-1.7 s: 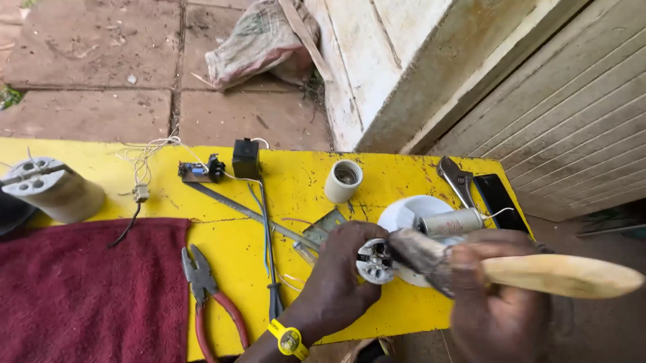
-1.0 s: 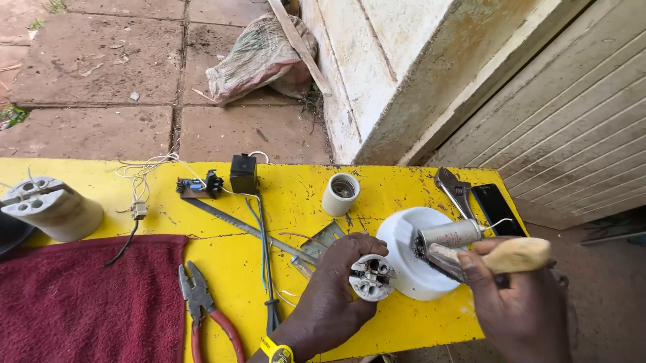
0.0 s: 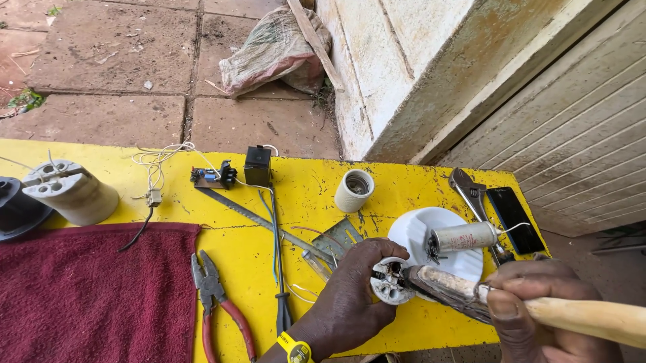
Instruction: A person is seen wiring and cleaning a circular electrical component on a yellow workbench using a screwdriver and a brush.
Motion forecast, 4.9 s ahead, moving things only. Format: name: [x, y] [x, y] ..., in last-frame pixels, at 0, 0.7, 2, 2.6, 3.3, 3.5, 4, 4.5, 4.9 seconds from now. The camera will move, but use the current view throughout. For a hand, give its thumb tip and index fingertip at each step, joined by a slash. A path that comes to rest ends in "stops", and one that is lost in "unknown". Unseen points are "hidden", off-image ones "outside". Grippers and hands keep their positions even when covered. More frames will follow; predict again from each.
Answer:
white ceramic lamp socket: [393, 281] [391, 284] [376, 272] outside outside outside outside outside outside
wooden-handled paintbrush: [515, 304] [501, 301] [504, 290] outside outside outside outside outside outside
left hand: [388, 307]/[402, 261] [391, 312]/[403, 264] [364, 240]/[385, 225] [332, 355]/[354, 312] outside outside outside outside outside
right hand: [496, 289]/[512, 289] [489, 288]/[509, 285] [453, 278]/[485, 268] outside outside outside outside outside outside

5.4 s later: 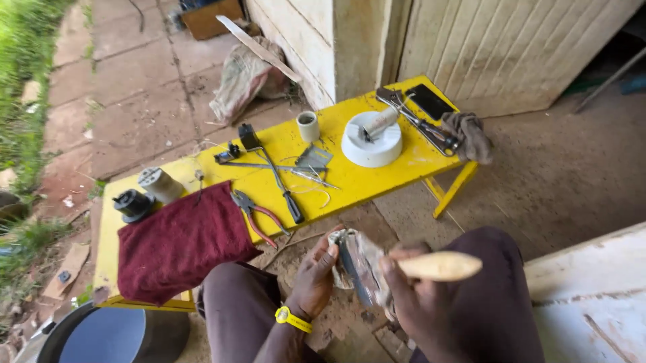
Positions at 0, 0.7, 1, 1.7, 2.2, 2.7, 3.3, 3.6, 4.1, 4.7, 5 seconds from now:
wooden-handled paintbrush: [404, 267] [402, 261] [393, 263] [419, 273] [417, 251] [426, 282] [417, 275] [416, 283] [403, 280] [424, 258] [411, 274]
left hand: [333, 247]/[342, 227] [321, 241]/[333, 221] [326, 244]/[340, 232] [332, 253]/[341, 234] [333, 248]/[347, 232] [320, 240]/[336, 223] [333, 244]/[344, 229] [325, 241]/[335, 227] [326, 239]/[331, 223] [320, 234]/[340, 231] [302, 237]/[321, 235]
right hand: [386, 265]/[390, 263] [385, 262]/[389, 260] [381, 259]/[387, 261] [403, 267]/[405, 266] [408, 251]/[407, 250] [411, 270]/[413, 267] [399, 271]/[405, 270] [395, 279]/[403, 278] [385, 279]/[393, 278] [412, 253]/[414, 249] [401, 275]/[400, 265]

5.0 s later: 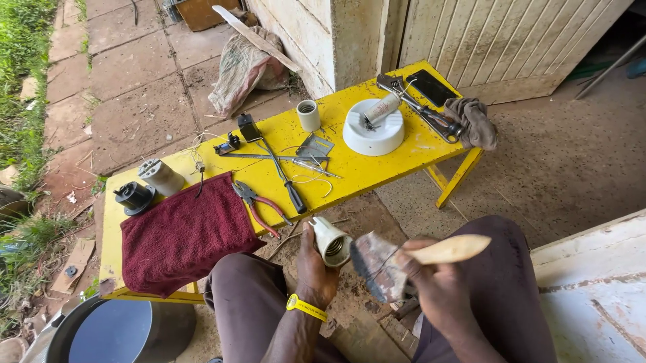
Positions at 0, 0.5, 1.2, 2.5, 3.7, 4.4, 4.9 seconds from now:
white ceramic lamp socket: [331, 242] [330, 240] [333, 242] [334, 246] [328, 257] [328, 249] [349, 247]
wooden-handled paintbrush: [414, 259] [365, 281] [370, 278] [386, 266] [378, 272] [373, 270] [380, 266]
left hand: [305, 225]/[324, 223] [304, 223]/[327, 223] [308, 224]/[327, 223] [316, 221]/[331, 229] [314, 224]/[313, 224] [308, 222]/[318, 221] [333, 224]/[345, 236]
right hand: [403, 260]/[403, 250] [355, 286]/[355, 276] [359, 286]/[357, 275] [374, 268]/[375, 260] [362, 270]/[362, 269] [360, 276]/[361, 273] [371, 263]/[372, 261]

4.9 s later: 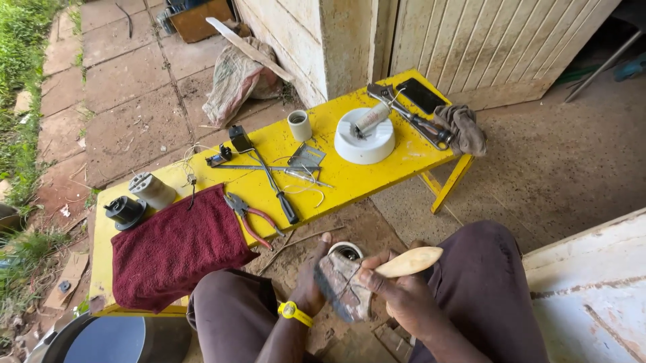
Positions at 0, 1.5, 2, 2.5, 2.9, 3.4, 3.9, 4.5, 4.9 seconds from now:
white ceramic lamp socket: [344, 254] [326, 250] [331, 252] [322, 248] [331, 250] [318, 253] [318, 242] [318, 249] [317, 248]
wooden-handled paintbrush: [376, 273] [355, 284] [365, 278] [363, 278] [357, 286] [365, 275] [352, 275] [360, 266] [355, 279]
left hand: [328, 231]/[340, 243] [310, 224]/[307, 230] [315, 226]/[318, 228] [305, 227]/[304, 226] [311, 227]/[322, 229] [300, 227]/[312, 230] [297, 229]/[309, 231] [303, 224]/[308, 228] [303, 222]/[308, 226]
right hand: [366, 270]/[368, 268] [354, 301]/[346, 288] [364, 286]/[357, 280] [350, 281]/[353, 278] [369, 303]/[349, 292] [349, 276]/[350, 274] [365, 295]/[339, 280] [354, 277]/[348, 272] [343, 284]/[343, 280]

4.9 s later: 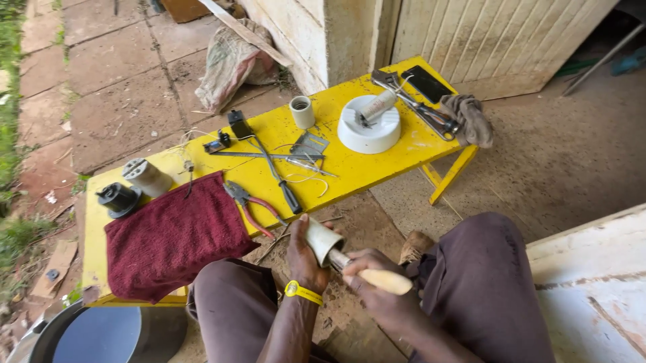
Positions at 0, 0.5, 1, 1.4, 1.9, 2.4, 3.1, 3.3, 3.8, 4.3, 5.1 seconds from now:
white ceramic lamp socket: [322, 240] [326, 232] [314, 238] [321, 241] [324, 242] [319, 235] [325, 237] [329, 241] [343, 235] [346, 237] [335, 248]
wooden-handled paintbrush: [361, 272] [359, 270] [370, 267] [351, 280] [353, 272] [370, 263] [421, 246] [425, 247] [432, 241] [436, 238] [438, 239]
left hand: [308, 213]/[312, 217] [305, 209]/[317, 212] [291, 212]/[312, 211] [301, 206]/[304, 211] [305, 207]/[310, 216] [300, 208]/[318, 214] [301, 218]/[331, 215] [308, 218]/[339, 218] [319, 218]/[350, 220] [320, 216]/[351, 218] [322, 215]/[356, 223]
right hand: [349, 277]/[349, 273] [366, 280]/[350, 270] [353, 271]/[360, 265] [346, 291]/[340, 282] [352, 290]/[343, 282] [355, 267]/[365, 262] [418, 241]/[418, 229] [421, 241]/[421, 230] [425, 236]/[425, 225] [429, 234]/[430, 224] [433, 234]/[432, 223]

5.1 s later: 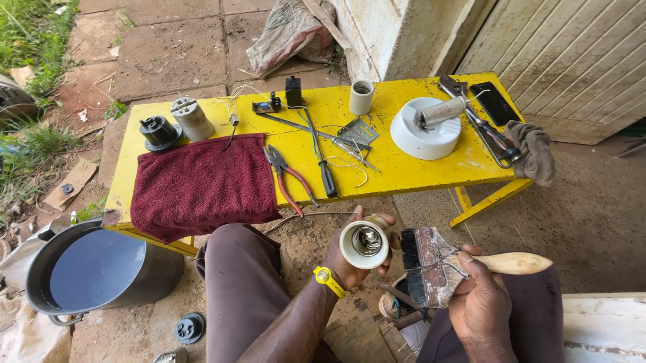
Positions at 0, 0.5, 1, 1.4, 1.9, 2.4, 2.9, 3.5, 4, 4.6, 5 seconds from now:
white ceramic lamp socket: [365, 243] [362, 238] [357, 240] [364, 241] [371, 237] [373, 235] [371, 234] [369, 228] [380, 240] stops
wooden-handled paintbrush: [470, 265] [465, 268] [436, 270] [454, 277] [469, 272] [505, 187] [442, 110] [487, 117] [468, 203] [432, 214] [430, 215]
left hand: [361, 207]/[394, 224] [357, 211]/[391, 225] [341, 218]/[360, 218] [343, 206]/[359, 219] [348, 212]/[366, 223] [346, 209]/[365, 220] [341, 205]/[364, 216] [339, 202]/[363, 213] [360, 218]/[377, 230] [359, 218]/[377, 234] [360, 217]/[380, 236]
right hand: [467, 258]/[468, 247] [465, 259]/[465, 249] [433, 263]/[434, 257] [437, 271]/[439, 265] [458, 265]/[464, 255] [489, 183]/[500, 174] [439, 116]/[449, 102] [474, 115]/[478, 106] [458, 207]/[454, 193] [422, 218]/[416, 210] [421, 219]/[413, 212]

